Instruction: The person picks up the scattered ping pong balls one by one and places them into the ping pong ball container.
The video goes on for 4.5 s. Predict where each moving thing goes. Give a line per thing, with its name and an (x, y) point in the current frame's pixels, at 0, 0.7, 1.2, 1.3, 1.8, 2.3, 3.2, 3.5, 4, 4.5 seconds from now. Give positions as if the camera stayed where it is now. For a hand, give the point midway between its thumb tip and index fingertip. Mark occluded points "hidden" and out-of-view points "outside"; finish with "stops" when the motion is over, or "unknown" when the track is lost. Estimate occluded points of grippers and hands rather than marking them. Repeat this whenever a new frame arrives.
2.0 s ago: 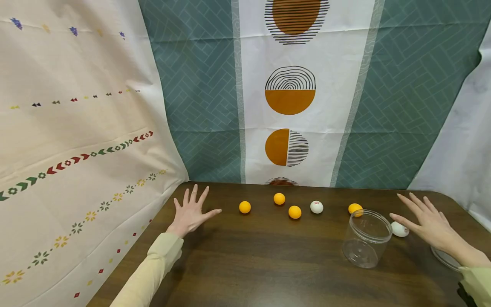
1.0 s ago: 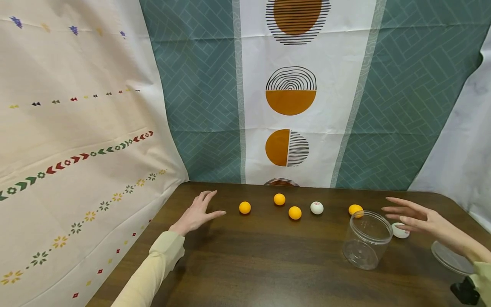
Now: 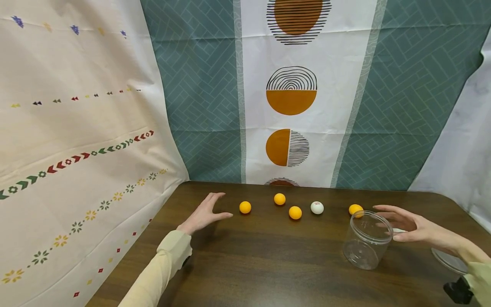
clear plastic jar: (367, 240) (367, 240) (367, 240) (367, 240) (367, 240) (367, 240) (367, 241) (364, 241) (358, 239) (352, 238)
left hand: (225, 205) (235, 205) (242, 205) stops
right hand: (385, 221) (381, 223) (379, 223) (378, 223) (376, 224) (376, 224) (375, 224) (372, 224) (366, 223) (360, 222)

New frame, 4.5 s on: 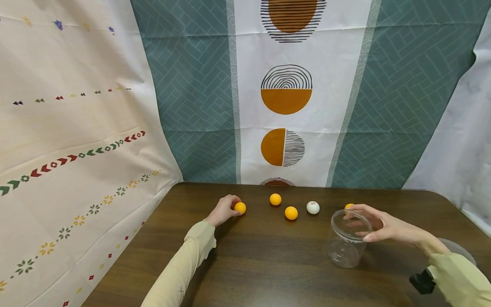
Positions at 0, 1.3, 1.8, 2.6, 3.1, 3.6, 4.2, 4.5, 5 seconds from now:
clear plastic jar: (348, 239) (329, 238) (321, 238) stops
orange ping pong ball: (240, 208) (241, 206) (242, 206) (251, 198) (257, 198) (265, 197) (275, 198) (284, 200) (291, 202)
left hand: (239, 209) (239, 208) (241, 207) (249, 199) (256, 198) (263, 198) (274, 199) (282, 201) (289, 204)
right hand: (356, 222) (333, 221) (325, 222) stops

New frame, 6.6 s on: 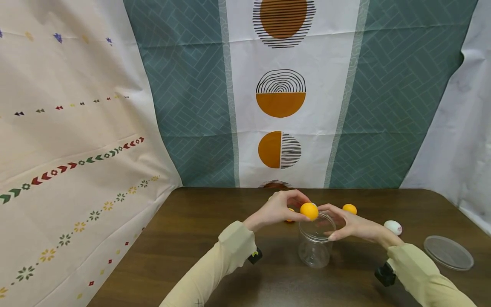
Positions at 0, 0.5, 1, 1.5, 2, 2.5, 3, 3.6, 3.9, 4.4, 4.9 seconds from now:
orange ping pong ball: (309, 211) (311, 214) (314, 215) (314, 215) (316, 253) stops
left hand: (308, 212) (311, 214) (313, 215) (314, 216) (314, 218) (313, 217) (312, 216) (305, 209) (301, 207) (295, 203) (285, 201)

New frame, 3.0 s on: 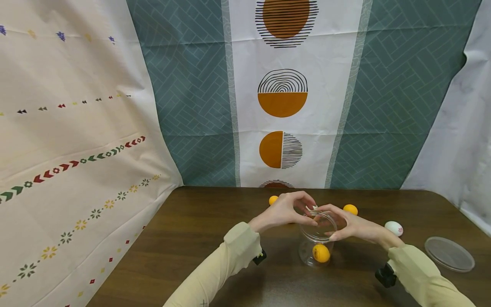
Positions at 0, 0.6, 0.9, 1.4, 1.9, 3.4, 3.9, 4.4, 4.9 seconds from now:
left hand: (314, 216) (306, 209) (302, 206) (296, 203) (286, 201) (285, 206) (286, 208) stops

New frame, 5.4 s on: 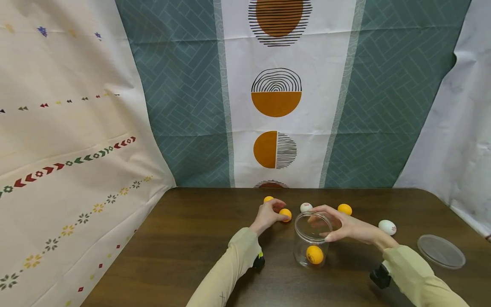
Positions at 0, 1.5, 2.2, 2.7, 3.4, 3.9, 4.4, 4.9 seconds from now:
orange ping pong ball: (285, 215) (291, 216) (289, 212) (288, 208) (293, 203) (298, 203) (307, 210) (311, 213)
left hand: (286, 212) (291, 215) (288, 211) (286, 206) (291, 201) (295, 200) (306, 207) (309, 211)

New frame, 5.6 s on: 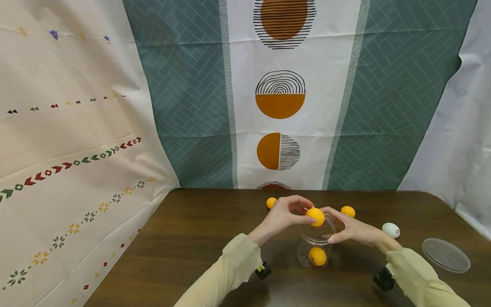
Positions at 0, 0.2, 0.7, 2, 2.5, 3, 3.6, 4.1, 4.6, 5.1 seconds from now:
orange ping pong ball: (315, 217) (309, 240) stops
left hand: (312, 214) (311, 214) (311, 213) (296, 198) (286, 197) (276, 196) (273, 196) stops

